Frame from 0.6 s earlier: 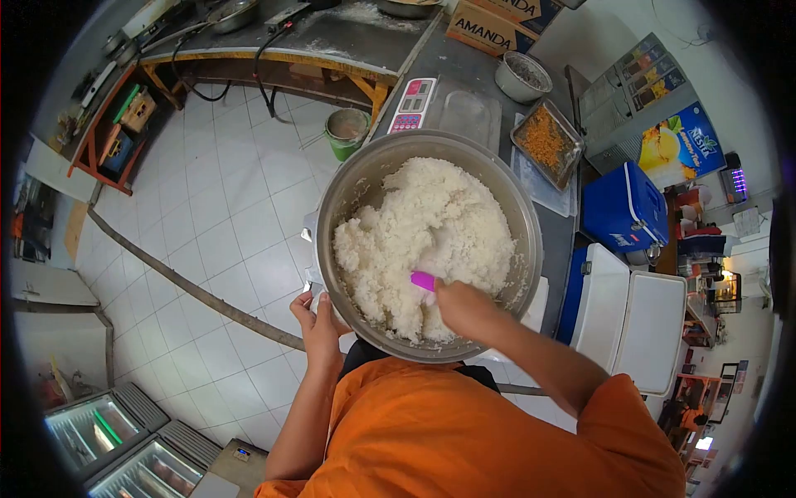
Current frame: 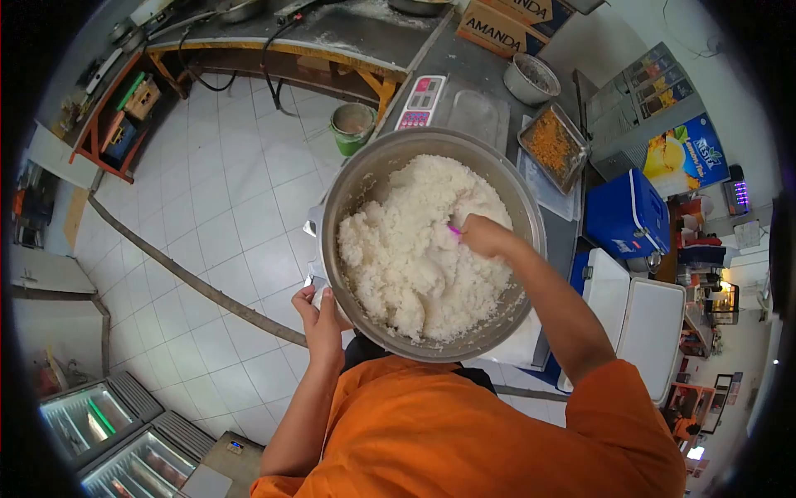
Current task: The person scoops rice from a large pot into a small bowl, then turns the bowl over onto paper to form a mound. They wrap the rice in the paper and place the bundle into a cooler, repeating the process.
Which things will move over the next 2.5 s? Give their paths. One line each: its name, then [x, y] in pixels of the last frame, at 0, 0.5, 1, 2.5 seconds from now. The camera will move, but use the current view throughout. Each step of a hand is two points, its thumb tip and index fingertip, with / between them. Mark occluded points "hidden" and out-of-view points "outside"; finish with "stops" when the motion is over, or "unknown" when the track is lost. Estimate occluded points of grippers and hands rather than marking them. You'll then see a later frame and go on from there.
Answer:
pink-handled rice paddle: [454, 230] [465, 231] [455, 233] [414, 273]
right hand: [464, 240]/[463, 243] [494, 251]/[488, 248] [470, 246]/[470, 247] [440, 284]/[441, 286]

